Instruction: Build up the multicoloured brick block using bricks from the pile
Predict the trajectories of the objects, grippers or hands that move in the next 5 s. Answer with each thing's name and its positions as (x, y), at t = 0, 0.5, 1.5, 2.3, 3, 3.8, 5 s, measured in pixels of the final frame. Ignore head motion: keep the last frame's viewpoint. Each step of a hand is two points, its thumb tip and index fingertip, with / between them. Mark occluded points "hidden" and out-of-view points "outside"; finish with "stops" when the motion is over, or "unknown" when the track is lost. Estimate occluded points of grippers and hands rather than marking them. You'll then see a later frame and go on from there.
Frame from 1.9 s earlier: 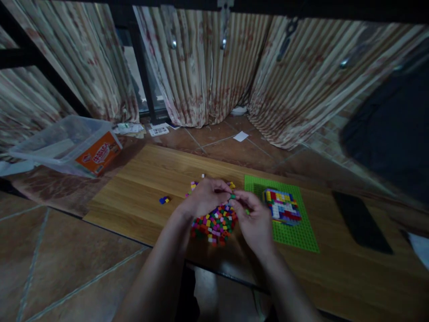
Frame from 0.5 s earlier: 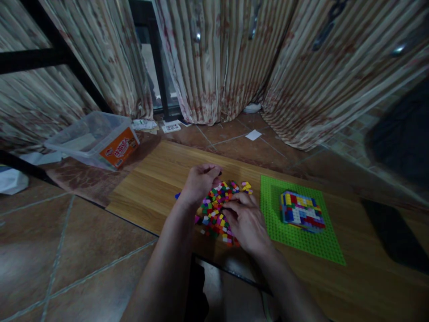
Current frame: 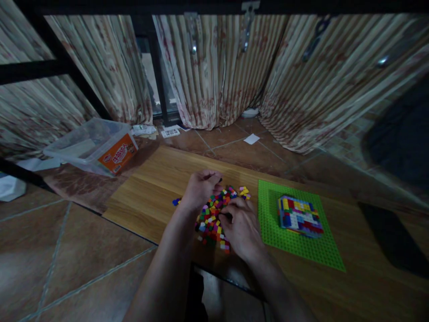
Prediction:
small dark green brick: hidden hidden (277, 203) (351, 230) (317, 228) (313, 227) hidden
left hand: (222, 176)/(222, 179) (229, 176)/(225, 179) (266, 196)/(262, 204) (297, 205)/(290, 208) (294, 207)/(290, 210) (292, 208)/(292, 213) (329, 228)/(317, 215)
right hand: (221, 213)/(219, 215) (223, 214)/(220, 221) (282, 203)/(273, 199) (356, 235)/(345, 231) (324, 231)/(314, 228) (315, 226)/(314, 230) (324, 228)/(315, 219)

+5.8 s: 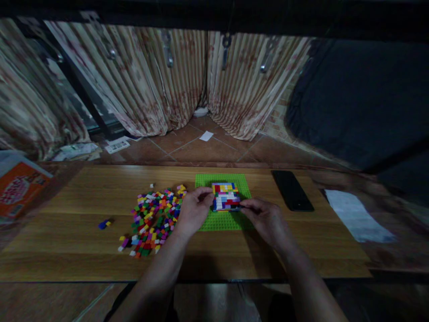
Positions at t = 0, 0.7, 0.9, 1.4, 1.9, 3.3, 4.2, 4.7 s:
green baseplate with multicoloured brick block: (225, 200) (225, 200) (225, 200) (225, 200) (226, 201) (231, 225) (225, 227) (225, 227)
left hand: (213, 195)/(215, 192) (214, 198)/(217, 195) (214, 198)/(217, 195) (216, 200)/(215, 196) (219, 193)/(213, 183) outside/(283, 309) (163, 196)/(170, 191) (164, 194)/(168, 198)
right hand: (242, 209)/(238, 207) (239, 204)/(240, 206) (238, 206)/(240, 207) (237, 206)/(242, 209) (248, 198)/(247, 205) (238, 194)/(235, 186) (220, 207)/(221, 201) (220, 207)/(221, 201)

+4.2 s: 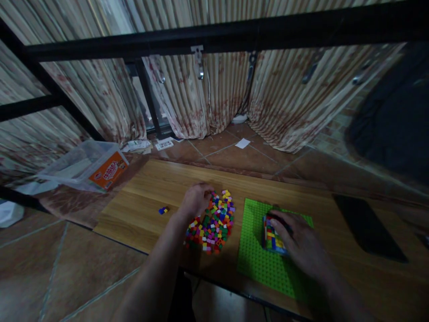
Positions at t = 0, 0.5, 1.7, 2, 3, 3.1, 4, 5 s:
small white brick: hidden hidden hidden hidden (249, 208) (257, 210) (273, 214) (277, 217)
left hand: (209, 195)/(215, 192) (211, 193)/(214, 198) (212, 207)/(223, 205) (219, 212)/(225, 212) (248, 209)/(252, 212) (256, 211)/(261, 212) (272, 216)/(278, 216) (264, 213)/(273, 213)

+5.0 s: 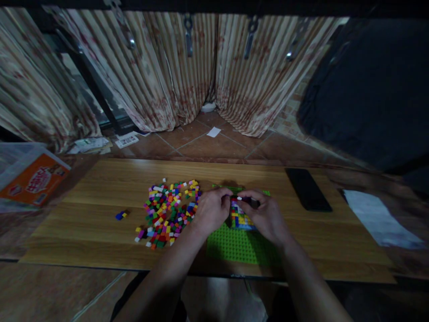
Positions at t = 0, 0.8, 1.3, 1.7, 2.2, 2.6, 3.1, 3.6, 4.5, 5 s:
left hand: (228, 197)/(236, 196) (227, 199)/(235, 196) (227, 198)/(235, 197) (227, 199)/(235, 198) (228, 199)/(235, 199) (228, 202)/(233, 201) (225, 200)/(229, 190) (226, 195)/(232, 182) (233, 192)/(234, 186) (235, 194)/(235, 193)
right hand: (239, 201)/(236, 198) (245, 199)/(240, 198) (238, 197)/(233, 197) (236, 197)/(233, 196) (235, 197)/(231, 197) (235, 197)/(231, 197) (234, 197)/(230, 196) (236, 196)/(230, 190) (244, 194)/(235, 191) (240, 195)/(234, 193)

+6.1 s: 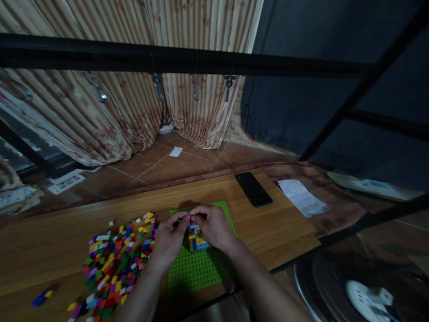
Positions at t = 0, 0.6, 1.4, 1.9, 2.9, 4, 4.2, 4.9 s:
left hand: (189, 218)/(191, 214) (191, 217)/(193, 217) (191, 215)/(193, 217) (191, 215)/(194, 215) (164, 211)/(170, 209) (145, 242)/(157, 229) (145, 242)/(157, 231) (144, 237)/(155, 235)
right hand: (193, 216)/(186, 217) (193, 217)/(186, 217) (194, 217)/(187, 216) (195, 217)/(188, 216) (201, 210)/(196, 209) (194, 215)/(191, 217) stops

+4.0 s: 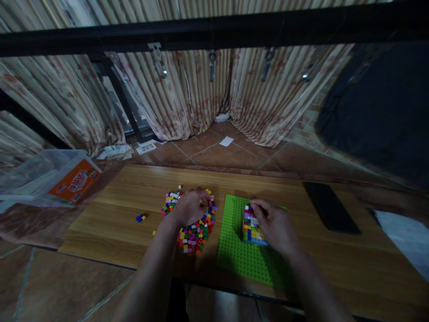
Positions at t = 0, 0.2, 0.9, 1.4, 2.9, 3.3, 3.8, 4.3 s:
small orange brick: hidden hidden hidden hidden (240, 202) (246, 207) stops
left hand: (203, 209)/(213, 203) (203, 210)/(213, 205) (203, 206)/(211, 207) (215, 210)/(223, 210) (238, 206)/(243, 204) (244, 208)/(250, 199) (245, 205)/(251, 196) (242, 203)/(247, 198)

